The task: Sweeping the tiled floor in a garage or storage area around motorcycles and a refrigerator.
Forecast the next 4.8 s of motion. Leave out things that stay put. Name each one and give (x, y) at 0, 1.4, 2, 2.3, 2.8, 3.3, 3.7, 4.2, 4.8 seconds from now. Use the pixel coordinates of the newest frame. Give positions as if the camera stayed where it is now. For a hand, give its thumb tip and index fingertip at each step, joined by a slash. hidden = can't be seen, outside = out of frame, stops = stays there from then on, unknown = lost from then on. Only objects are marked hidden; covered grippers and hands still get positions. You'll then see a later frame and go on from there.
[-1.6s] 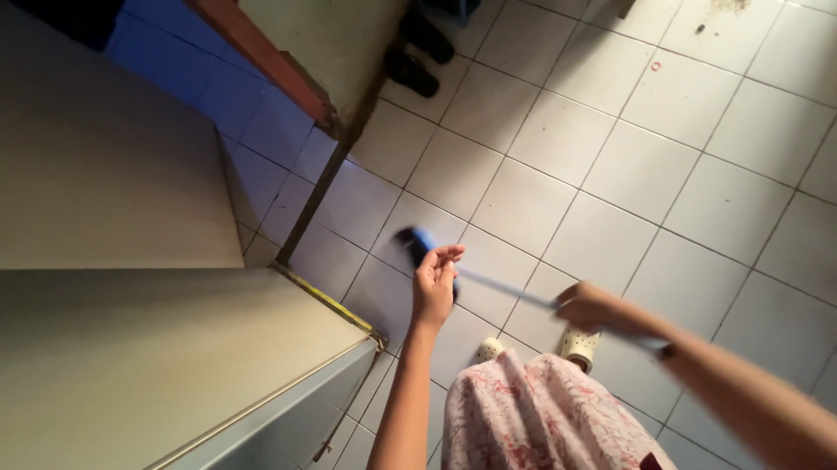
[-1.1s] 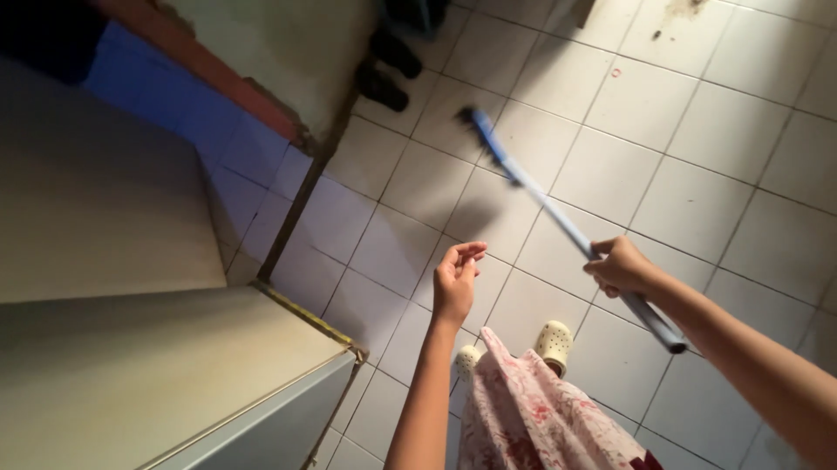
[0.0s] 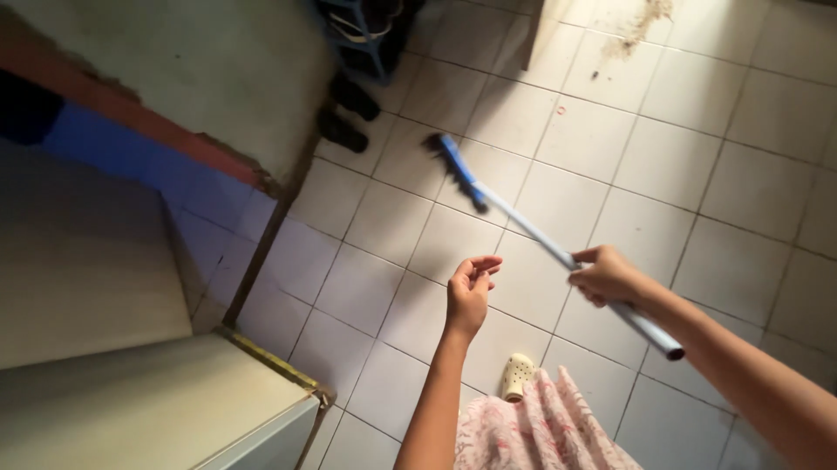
blue broom with black bristles: (530, 227) (282, 197) (352, 184) (345, 176) (398, 183) (420, 155) (498, 195) (467, 238) (552, 225)
left hand: (482, 270)/(493, 259) (280, 224)/(287, 215) (299, 202)/(306, 191) (301, 194)/(309, 183) (300, 181)/(309, 171) (335, 185)/(345, 175) (373, 191)/(384, 181) (421, 243)/(430, 230) (435, 262)/(445, 248)
right hand: (569, 279)/(568, 262) (306, 229)/(308, 235) (365, 219)/(365, 225) (365, 217)/(366, 228) (423, 203)/(427, 213) (450, 198)/(455, 208) (520, 242)/(526, 249) (515, 269)/(519, 278) (587, 270)/(601, 280)

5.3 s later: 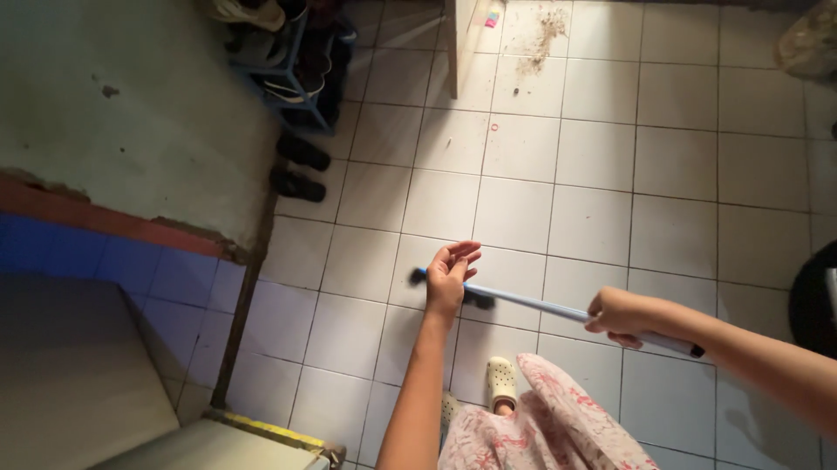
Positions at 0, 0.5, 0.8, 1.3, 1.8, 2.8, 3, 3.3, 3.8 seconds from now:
blue broom with black bristles: (536, 304) (499, 199) (407, 199) (280, 151) (263, 154) (254, 171) (242, 173) (247, 163) (270, 165)
black sandal: (298, 185) (298, 185) (298, 185) (298, 185) (292, 192) (285, 211) (279, 217) (274, 218) (283, 221)
left hand: (462, 256)/(470, 244) (421, 262)/(427, 249) (391, 237)/(393, 226) (316, 180)/(309, 159) (297, 161)/(299, 161) (289, 178)/(292, 183) (277, 176)/(281, 183) (292, 170)/(287, 171) (303, 197)/(305, 188)
right hand: (589, 323)/(594, 328) (523, 247)/(540, 253) (447, 224)/(455, 228) (312, 177)/(318, 185) (285, 172)/(292, 177) (288, 197)/(290, 193) (277, 192)/(284, 194) (271, 166)/(286, 177) (290, 182)/(287, 184)

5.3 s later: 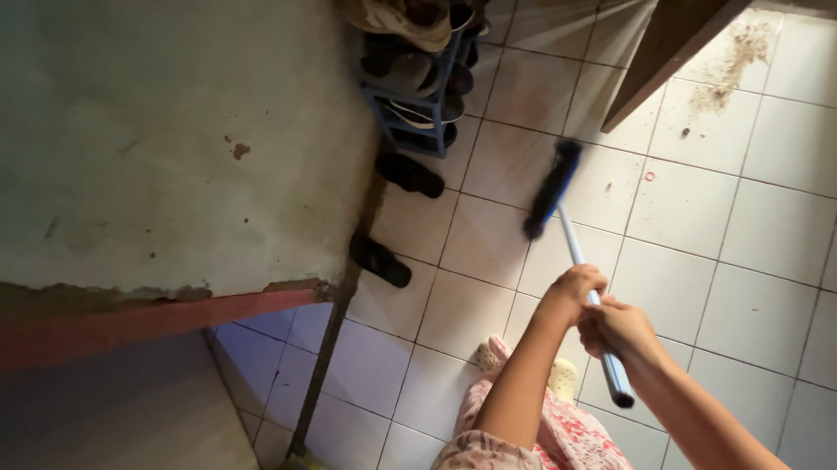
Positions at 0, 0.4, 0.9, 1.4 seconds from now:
blue broom with black bristles: (572, 240) (489, 297) (611, 259) (509, 220)
left hand: (605, 298)/(594, 294) (549, 327)/(544, 331) (631, 328)/(638, 320) (553, 267)/(551, 260)
right hand: (588, 305)/(585, 314) (550, 350)/(544, 354) (634, 352)/(637, 360) (549, 287)/(555, 302)

